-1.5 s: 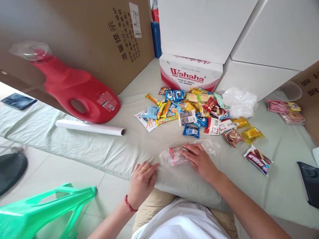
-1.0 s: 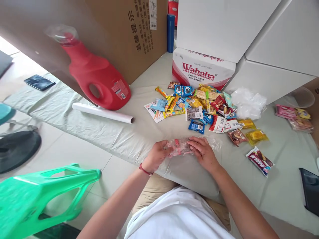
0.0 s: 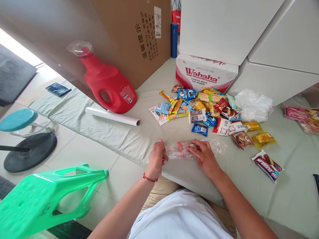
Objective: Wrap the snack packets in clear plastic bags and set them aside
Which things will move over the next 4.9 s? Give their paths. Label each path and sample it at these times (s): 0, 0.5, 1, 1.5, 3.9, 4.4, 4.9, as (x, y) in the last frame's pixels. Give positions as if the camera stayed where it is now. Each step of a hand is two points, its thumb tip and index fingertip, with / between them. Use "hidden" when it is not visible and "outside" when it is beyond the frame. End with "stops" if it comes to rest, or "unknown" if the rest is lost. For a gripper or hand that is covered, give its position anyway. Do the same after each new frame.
red snack packets wrapped in clear plastic: (186, 149) (190, 150) (196, 150) (199, 145) (310, 127) stops
clear plastic bag: hidden hidden hidden hidden (249, 109) (243, 119) (211, 144)
left hand: (165, 141)/(166, 147) (185, 149)/(185, 153) (190, 149)/(185, 138) (197, 151)/(199, 151) unknown
right hand: (198, 153)/(186, 147) (195, 152)/(185, 148) (209, 142)/(215, 134) (204, 149)/(199, 148) (255, 103)/(255, 97) (242, 123)/(245, 124) unknown

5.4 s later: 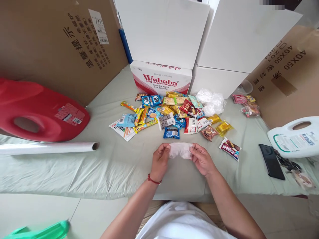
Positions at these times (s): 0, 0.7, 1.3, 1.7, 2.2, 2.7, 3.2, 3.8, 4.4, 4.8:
clear plastic bag: (180, 151) (177, 148) (171, 148) (177, 152) (179, 154) (181, 155) (176, 148) (178, 164) (187, 162) (182, 161)
left hand: (171, 146)/(172, 149) (176, 150)/(174, 154) (177, 154)/(173, 159) (181, 161)/(177, 162) (168, 150)/(165, 151) (179, 162)/(177, 162) (146, 145)/(146, 150) (169, 173)/(170, 177) (176, 162)/(176, 138) (179, 150)/(175, 153)
right hand: (190, 148)/(189, 151) (189, 152)/(190, 152) (181, 159)/(181, 161) (182, 154)/(181, 156) (190, 150)/(191, 151) (188, 150)/(189, 154) (201, 143)/(201, 149) (174, 160)/(166, 152) (182, 167)/(175, 170) (191, 166)/(185, 170)

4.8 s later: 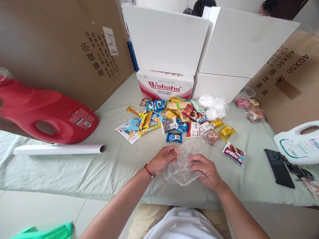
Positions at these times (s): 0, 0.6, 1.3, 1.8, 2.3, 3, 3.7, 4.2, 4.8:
clear plastic bag: (184, 164) (176, 170) (166, 174) (174, 171) (177, 165) (177, 167) (176, 174) stops
dark blue snack packet: (182, 126) (182, 126) (182, 126) (182, 126) (182, 126) (182, 126) (182, 126) (182, 125) (178, 154)
left hand: (182, 153)/(178, 156) (154, 154)/(154, 159) (167, 171)/(156, 156) (149, 150)/(151, 152) (151, 147)/(154, 150) (151, 150)/(150, 145) (164, 149)/(164, 139) stops
right hand: (194, 169)/(188, 172) (209, 173)/(204, 173) (171, 159)/(170, 163) (184, 150)/(185, 154) (198, 145)/(199, 149) (155, 166)/(155, 152) (179, 167)/(173, 165) (181, 128)/(181, 121) (180, 145)/(177, 145)

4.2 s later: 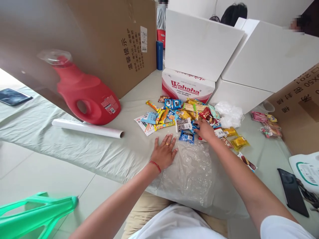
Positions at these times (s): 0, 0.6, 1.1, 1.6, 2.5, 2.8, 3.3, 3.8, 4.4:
clear plastic bag: (188, 171) (188, 171) (188, 171) (188, 171) (188, 171) (188, 171) (187, 170) (187, 167) (181, 171)
dark blue snack packet: (195, 127) (190, 153) (187, 153) (183, 159) (183, 159) (183, 159) (183, 159) (184, 159) (180, 159)
dark blue snack packet with barcode: (186, 137) (186, 137) (186, 137) (186, 137) (191, 155) (186, 158) (186, 158) (187, 157) (183, 157)
left hand: (176, 148)/(177, 138) (175, 147)/(177, 138) (175, 146)/(177, 137) (175, 146)/(177, 137) (175, 146)/(177, 137) (174, 145)/(176, 136) (171, 143)/(171, 135) (181, 165)/(185, 159) (155, 156)/(162, 155)
right hand: (194, 129)/(195, 122) (194, 145)/(189, 144) (188, 157)/(186, 148) (186, 149)/(185, 146) (189, 148)/(188, 148) (187, 148)/(186, 145) (186, 141)/(185, 140) (188, 143)/(185, 143) (188, 167)/(176, 163)

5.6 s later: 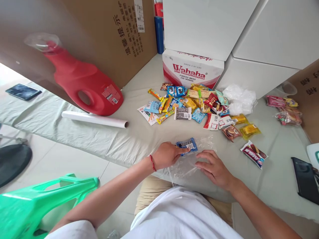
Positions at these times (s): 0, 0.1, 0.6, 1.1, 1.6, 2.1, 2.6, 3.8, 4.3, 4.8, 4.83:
clear plastic bag: (190, 159) (190, 158) (193, 159) (194, 158) (194, 158) (196, 159) (194, 159) (184, 149) (181, 147) (180, 150) (180, 150)
dark blue snack packet: (185, 147) (186, 147) (187, 146) (187, 146) (187, 146) (186, 146) (186, 146) (183, 146) (181, 147) (178, 149) (178, 148)
dark blue snack packet with barcode: (188, 145) (188, 145) (189, 144) (190, 144) (190, 144) (189, 144) (189, 144) (184, 144) (184, 145) (181, 146) (181, 146)
left hand: (180, 153)/(190, 150) (181, 154)/(190, 151) (182, 152)/(190, 151) (182, 153)/(191, 149) (183, 152)/(191, 150) (183, 153)/(190, 150) (183, 153)/(191, 150) (178, 151)/(183, 150) (170, 152)/(171, 148) (166, 152)/(166, 158) (169, 152)/(169, 156)
right hand: (201, 165)/(195, 166) (198, 159)/(193, 158) (210, 175)/(210, 178) (213, 166)/(208, 165) (208, 164)/(205, 163) (213, 168)/(204, 165) (205, 148)/(201, 149) (182, 139)/(180, 140) (183, 138)/(181, 140) stops

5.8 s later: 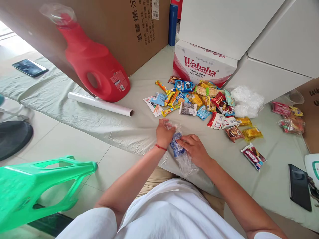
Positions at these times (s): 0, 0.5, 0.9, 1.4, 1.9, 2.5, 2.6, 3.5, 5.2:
clear plastic bag: (180, 151) (186, 155) (185, 154) (181, 152) (181, 152) (179, 145) (179, 145) (192, 146) (278, 120)
dark blue snack packet: (176, 145) (183, 153) (176, 147) (174, 147) (175, 147) (167, 140) (167, 140) (190, 140) (277, 118)
dark blue snack packet with barcode: (179, 144) (185, 152) (178, 146) (176, 145) (177, 145) (169, 139) (169, 139) (192, 139) (280, 118)
left hand: (174, 128)/(170, 121) (181, 142)/(185, 139) (180, 149)/(172, 138) (178, 148)/(174, 140) (179, 147)/(173, 142) (175, 139)/(166, 137) (175, 139)/(166, 137) (185, 145)/(194, 144) unknown
right hand: (186, 146)/(175, 141) (187, 153)/(178, 149) (194, 144)/(191, 135) (185, 149)/(179, 148) (187, 153)/(180, 147) (195, 144)/(192, 142) (192, 148)/(194, 139) (199, 140)/(188, 142) (284, 119)/(281, 122)

